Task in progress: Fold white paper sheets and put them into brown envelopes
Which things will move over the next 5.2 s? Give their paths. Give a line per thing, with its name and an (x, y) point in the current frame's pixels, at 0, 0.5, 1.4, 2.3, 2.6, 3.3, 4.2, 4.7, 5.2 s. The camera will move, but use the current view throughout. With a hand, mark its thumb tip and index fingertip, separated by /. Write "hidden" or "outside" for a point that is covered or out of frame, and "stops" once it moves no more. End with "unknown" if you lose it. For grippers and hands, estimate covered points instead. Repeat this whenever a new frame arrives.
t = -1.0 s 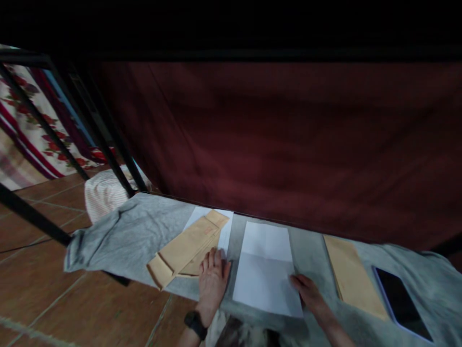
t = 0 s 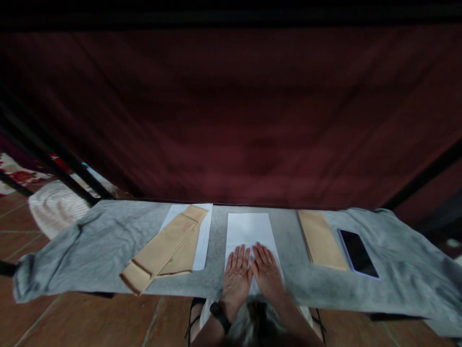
white paper sheet: (250, 248) (250, 250) (250, 249) (253, 251) (251, 250) (251, 251) (252, 264) (255, 255) (252, 254)
left hand: (249, 268)/(250, 250) (262, 246)/(259, 232) (249, 265)/(248, 248) (246, 268)/(246, 250) (244, 269)/(246, 251) (235, 295)/(239, 273) (231, 305)/(236, 305) (230, 279)/(223, 256) (227, 269)/(223, 251)
right hand: (252, 263)/(251, 249) (261, 265)/(260, 251) (261, 265)/(261, 248) (261, 233)/(262, 224) (251, 274)/(250, 258) (271, 282)/(272, 263) (291, 290)/(284, 276) (282, 268)/(279, 267) (278, 261)/(277, 251)

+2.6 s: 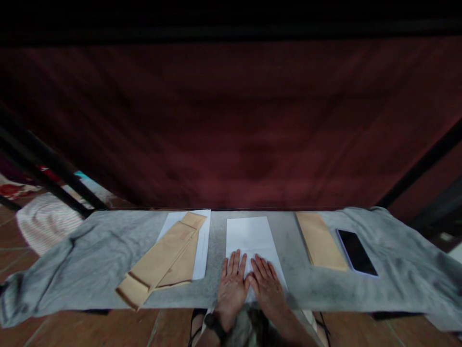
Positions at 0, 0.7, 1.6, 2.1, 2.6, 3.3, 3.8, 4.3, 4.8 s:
white paper sheet: (251, 254) (251, 256) (252, 269) (255, 260) stops
left hand: (245, 275)/(246, 256) (236, 303)/(240, 279) (233, 313)/(238, 313) (231, 287)/(223, 263) (227, 276)/(223, 257) (253, 274)/(250, 257) (247, 275)/(249, 257) (256, 273)/(255, 255) (259, 270)/(261, 254)
right hand: (252, 279)/(250, 263) (273, 287)/(273, 267) (292, 294)/(285, 280) (283, 271)/(279, 270) (278, 265)/(276, 254) (274, 265)/(269, 254) (252, 261)/(249, 249) (263, 263)/(262, 248) (264, 263)/(263, 248)

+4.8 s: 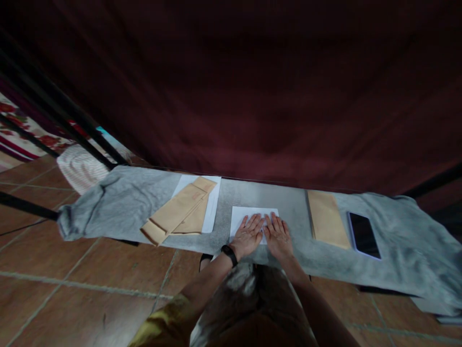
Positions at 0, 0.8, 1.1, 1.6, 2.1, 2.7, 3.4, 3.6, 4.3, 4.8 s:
left hand: (261, 234)/(264, 222) (244, 223)/(244, 210) (243, 223)/(243, 209) (247, 222)/(244, 209) (247, 222)/(244, 209) (270, 232)/(267, 217) (244, 231)/(238, 217) (244, 231)/(238, 218) (248, 234)/(239, 218) (247, 234)/(240, 219)
right hand: (267, 229)/(267, 217) (250, 221)/(251, 212) (251, 223)/(252, 212) (271, 228)/(276, 216) (263, 248)/(262, 233) (267, 251)/(269, 234) (263, 236)/(262, 224) (253, 222)/(253, 212) (274, 222)/(278, 212) (255, 260)/(254, 243)

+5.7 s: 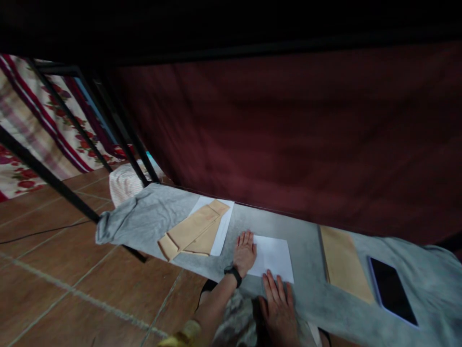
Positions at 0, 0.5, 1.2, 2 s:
white paper sheet: (266, 256) (264, 255) (271, 248) (267, 256)
left hand: (253, 245)/(252, 234) (245, 247)/(242, 245) (260, 251)/(259, 252) (245, 259)/(241, 243)
right hand: (261, 297)/(262, 277) (262, 296)/(263, 274) (264, 271)/(269, 253) (281, 283)/(270, 286)

